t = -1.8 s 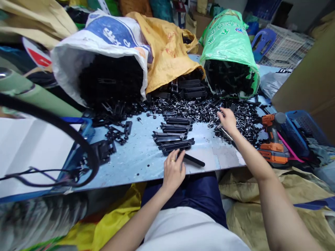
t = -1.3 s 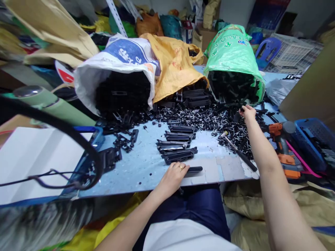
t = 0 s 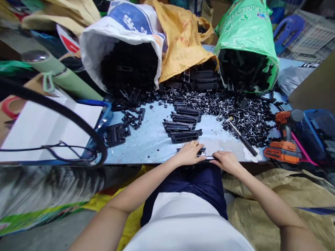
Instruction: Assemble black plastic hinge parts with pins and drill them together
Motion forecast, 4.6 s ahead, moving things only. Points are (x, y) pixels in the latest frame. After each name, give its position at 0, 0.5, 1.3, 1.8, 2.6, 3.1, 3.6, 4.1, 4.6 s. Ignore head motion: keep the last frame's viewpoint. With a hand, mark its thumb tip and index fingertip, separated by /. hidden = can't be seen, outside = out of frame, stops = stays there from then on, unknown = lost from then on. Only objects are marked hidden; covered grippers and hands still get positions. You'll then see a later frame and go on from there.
black hinge bar with short link: (192, 149) (188, 151) (200, 152) (199, 150) (199, 151) (202, 153) (198, 152) (194, 149) (195, 147)
black forked hinge arm: (211, 158) (211, 155) (222, 157) (222, 157) (220, 158) (221, 157) (221, 155) (216, 153) (216, 153)
left hand: (204, 157)/(203, 148) (204, 160)/(199, 151) (217, 111)/(220, 112) (184, 144)/(187, 145) (189, 151)/(193, 146) (202, 161)/(204, 150) (209, 159)/(206, 152) (201, 155)/(203, 146) (199, 158)/(202, 147)
right hand: (210, 161)/(213, 158) (209, 157)/(211, 154) (226, 138)/(224, 137) (230, 112)/(226, 113) (214, 149)/(212, 149) (212, 160)/(210, 151) (212, 160)/(208, 151) (238, 132)/(239, 135) (238, 129)/(239, 135)

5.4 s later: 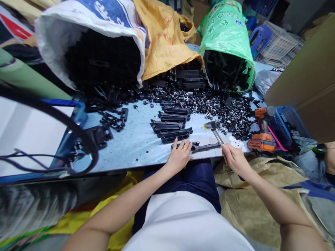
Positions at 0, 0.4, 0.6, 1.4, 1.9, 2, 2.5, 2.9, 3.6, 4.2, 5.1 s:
small hammer with black handle: (221, 143) (228, 140) (214, 153) (232, 135) stops
left hand: (191, 154)/(192, 144) (192, 154)/(193, 143) (192, 154)/(192, 143) (191, 152)/(193, 143) (190, 153)/(193, 143) (193, 152)/(193, 143) (198, 151)/(194, 143) (193, 152)/(193, 142) stops
right hand: (225, 145)/(227, 157) (223, 143)/(222, 156) (213, 150)/(219, 162) (203, 140)/(207, 136) (198, 144)/(197, 145) (200, 146)/(199, 141) (201, 150)/(205, 146) (193, 141)/(197, 141) (194, 142)/(195, 143) (195, 144)/(195, 143) (194, 145)/(197, 143)

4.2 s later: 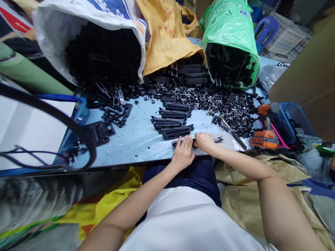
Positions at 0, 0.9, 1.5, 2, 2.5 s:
small metal pin with black head: hidden (199, 140) (227, 99) (204, 126) (196, 135)
left hand: (194, 151)/(193, 138) (193, 150)/(193, 140) (192, 150)/(194, 139) (195, 140)/(197, 131) (194, 138)/(196, 139)
right hand: (196, 141)/(196, 140) (195, 142)/(199, 140) (222, 105)/(220, 102) (201, 130)/(201, 128) (193, 138)/(192, 136)

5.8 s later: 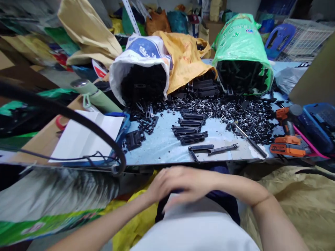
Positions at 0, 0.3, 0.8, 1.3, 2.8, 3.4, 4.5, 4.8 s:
black hinge bar with short link: (201, 148) (199, 146) (193, 143) (188, 163) (188, 165) (189, 151) (197, 149) (197, 150)
black forked hinge arm: (223, 149) (221, 150) (215, 145) (213, 180) (215, 176) (215, 154) (219, 152) (218, 152)
folded black hinge assembly: (193, 140) (193, 140) (193, 140) (189, 147) (182, 143) stops
small metal pin with black head: hidden hidden hidden hidden hidden hidden (217, 121) (211, 146)
right hand: (160, 202)/(160, 195) (220, 139)/(220, 139) (213, 115)/(215, 114) (194, 154)/(192, 151) (191, 146)/(190, 145) (217, 127)/(216, 126) (215, 127)/(214, 126) (208, 147)/(208, 146)

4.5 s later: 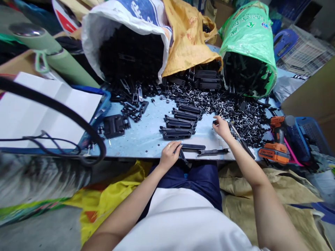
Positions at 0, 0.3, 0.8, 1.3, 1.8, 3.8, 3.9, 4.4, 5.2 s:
small hammer with black handle: (242, 141) (242, 141) (242, 141) (240, 141) (239, 146) (233, 140) stops
orange cordless drill: (278, 139) (278, 139) (278, 139) (278, 139) (278, 139) (281, 139) (273, 134) (246, 116) (195, 81)
black hinge bar with short link: (192, 147) (192, 147) (192, 148) (192, 147) (193, 144) (181, 144) stops
small metal pin with black head: (215, 119) (206, 144) (203, 148) hidden hidden hidden hidden hidden hidden
left hand: (180, 145)/(182, 143) (180, 145)/(182, 143) (192, 155)/(195, 147) (189, 148)/(196, 146) (188, 147)/(197, 144) (193, 148)/(185, 129) (198, 146)/(192, 129) (204, 124)/(193, 114) (209, 124)/(200, 112)
right hand: (212, 125)/(210, 123) (203, 146)/(202, 144) (204, 156)/(201, 147) (232, 139)/(234, 137) (237, 156)/(235, 159) (272, 130)/(287, 129) unknown

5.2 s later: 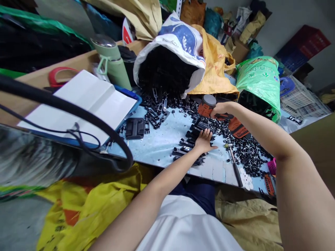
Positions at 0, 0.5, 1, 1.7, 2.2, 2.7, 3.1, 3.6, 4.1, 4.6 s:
orange cordless drill: (222, 116) (221, 119) (216, 128) (206, 140) (201, 149) (241, 128) (240, 128) (239, 134) (238, 143) (233, 153)
left hand: (218, 147)/(211, 133) (219, 147)/(210, 131) (213, 160)/(206, 142) (213, 159)/(206, 143) (210, 161)/(205, 145) (201, 169)/(198, 146) stops
right hand: (209, 118)/(214, 119) (209, 127)/(213, 126) (205, 138)/(206, 134) (200, 151)/(200, 147) (197, 158)/(196, 155) (225, 131)/(230, 130) (225, 132)/(231, 130) (228, 140)/(227, 138) (229, 150)/(226, 147) (225, 160)/(222, 159)

